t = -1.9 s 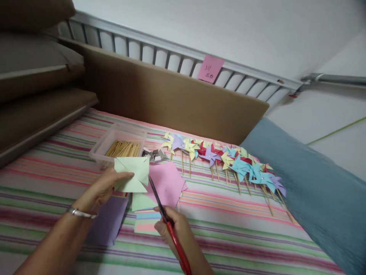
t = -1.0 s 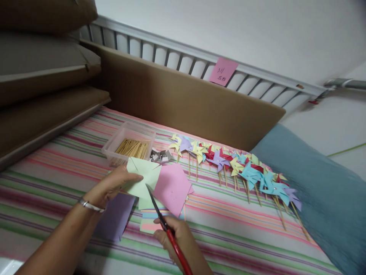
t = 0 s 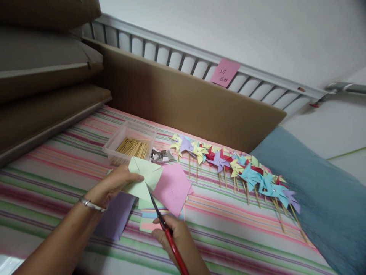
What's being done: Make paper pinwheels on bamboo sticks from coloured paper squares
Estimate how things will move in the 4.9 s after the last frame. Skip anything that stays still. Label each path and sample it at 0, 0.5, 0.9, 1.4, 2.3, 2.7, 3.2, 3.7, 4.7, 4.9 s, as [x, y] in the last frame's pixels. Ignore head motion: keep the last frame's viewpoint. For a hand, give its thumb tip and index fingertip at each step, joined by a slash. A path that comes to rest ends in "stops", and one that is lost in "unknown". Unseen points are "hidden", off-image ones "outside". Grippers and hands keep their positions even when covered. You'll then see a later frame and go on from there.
light green paper square: [144, 178] [158, 203] [176, 201] [156, 179] [147, 176] [147, 176] [147, 176] [158, 201] [173, 196] [169, 195]
red-handled scissors: [165, 226] [195, 206] [205, 204] [184, 216] [168, 226] [167, 226] [167, 226] [195, 208] [197, 206] [193, 207]
left hand: [147, 178]/[148, 172] [159, 205]/[163, 201] [175, 200]/[178, 200] [159, 180]/[158, 177] [149, 176]/[148, 172] [148, 176]/[148, 172] [149, 176]/[148, 172] [158, 202]/[163, 198] [173, 194]/[171, 191] [175, 194]/[173, 191]
right hand: [153, 232]/[152, 225] [182, 209]/[184, 195] [192, 204]/[194, 193] [170, 213]/[170, 201] [155, 229]/[155, 221] [154, 229]/[154, 222] [153, 230]/[154, 224] [184, 210]/[185, 194] [183, 203]/[186, 194] [180, 203]/[183, 194]

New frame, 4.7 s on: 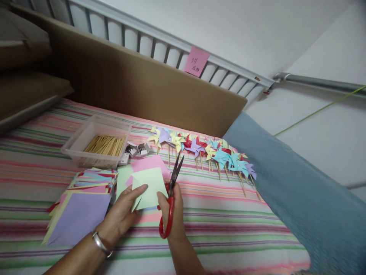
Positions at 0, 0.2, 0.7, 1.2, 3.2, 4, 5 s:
light green paper square: [149, 188] [145, 187] [118, 172] [118, 173] [137, 186] [155, 186] [139, 179]
red-handled scissors: [171, 192] [168, 194] [146, 214] [142, 218] [166, 197] [171, 199] [171, 199]
left hand: [148, 185]/[147, 183] [150, 186]/[149, 183] [121, 171]/[121, 168] [120, 172]/[121, 167] [134, 182]/[143, 176] [142, 171]/[150, 177] [144, 179]/[144, 174]
right hand: [159, 192]/[162, 183] [157, 193]/[160, 184] [134, 220]/[135, 212] [131, 223]/[132, 219] [172, 184]/[163, 184] [166, 175]/[162, 175] [159, 180]/[158, 170]

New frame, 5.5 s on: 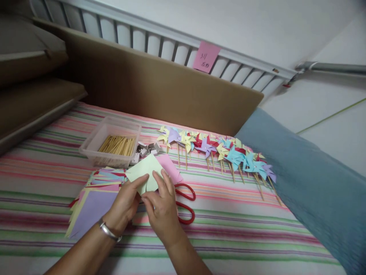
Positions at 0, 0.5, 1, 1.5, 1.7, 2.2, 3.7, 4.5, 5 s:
light green paper square: [146, 174] [148, 175] [154, 182] [156, 183] [155, 183] [156, 187] [151, 184] [152, 187] [156, 190]
left hand: [150, 175]/[151, 171] [151, 175]/[151, 169] [157, 182]/[156, 185] [159, 183]/[159, 184] [162, 187]/[161, 181] [159, 188]/[157, 185] [154, 186]/[153, 186] [156, 188]/[156, 188] [154, 194]/[156, 193]
right hand: [148, 197]/[142, 196] [153, 192]/[150, 195] [161, 185]/[158, 187] [164, 186]/[160, 186] [163, 186]/[160, 187] [166, 181]/[169, 171] [157, 190]/[156, 191] [158, 190]/[158, 193] [164, 188]/[168, 171]

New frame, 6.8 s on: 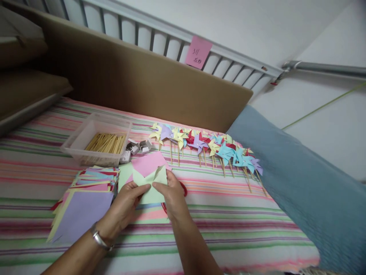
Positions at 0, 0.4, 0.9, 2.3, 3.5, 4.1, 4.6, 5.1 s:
light green paper square: [152, 184] [133, 175] [138, 181] [146, 193] [149, 184] [131, 177] [133, 178] [140, 185]
left hand: [153, 184]/[153, 184] [136, 175]/[136, 175] [141, 180]/[141, 180] [148, 195]/[149, 194] [152, 183]/[153, 182] [135, 176]/[134, 175] [136, 177]/[138, 176] [145, 184]/[142, 185]
right hand: [154, 183]/[156, 169] [155, 183]/[152, 172] [148, 188]/[144, 188] [153, 194]/[151, 172] [151, 182]/[155, 169] [152, 188]/[144, 183] [149, 188]/[145, 188] [147, 187]/[145, 188]

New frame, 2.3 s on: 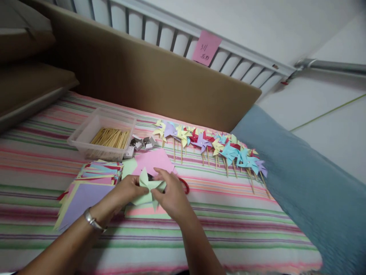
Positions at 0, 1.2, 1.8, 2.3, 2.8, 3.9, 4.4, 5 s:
light green paper square: [149, 189] [152, 180] [135, 171] [137, 173] [144, 180] [145, 182] [145, 181] [148, 179]
left hand: [150, 191]/[152, 190] [155, 179]/[157, 178] [138, 171]/[138, 170] [140, 172]/[142, 171] [148, 180]/[145, 181] [150, 180]/[149, 181] [151, 180]/[146, 182] [150, 179]/[150, 180]
right hand: [156, 190]/[155, 168] [155, 177]/[159, 165] [155, 183]/[147, 179] [152, 184]/[148, 183] [150, 182]/[149, 184] [153, 180]/[155, 176] [153, 179]/[165, 160] [154, 180]/[154, 179]

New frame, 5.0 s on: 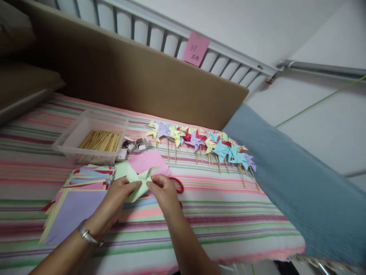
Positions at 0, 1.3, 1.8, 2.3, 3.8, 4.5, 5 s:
light green paper square: [141, 182] [62, 144] [46, 144] [29, 143] [129, 175] [133, 178] [140, 182]
left hand: [143, 181]/[143, 182] [66, 147]/[60, 146] unknown
right hand: [148, 182]/[148, 181] [133, 144]/[136, 143] [135, 150]/[136, 147] [133, 149]/[135, 145] [151, 175]/[152, 177] [149, 180]/[148, 181] [144, 184]/[140, 184]

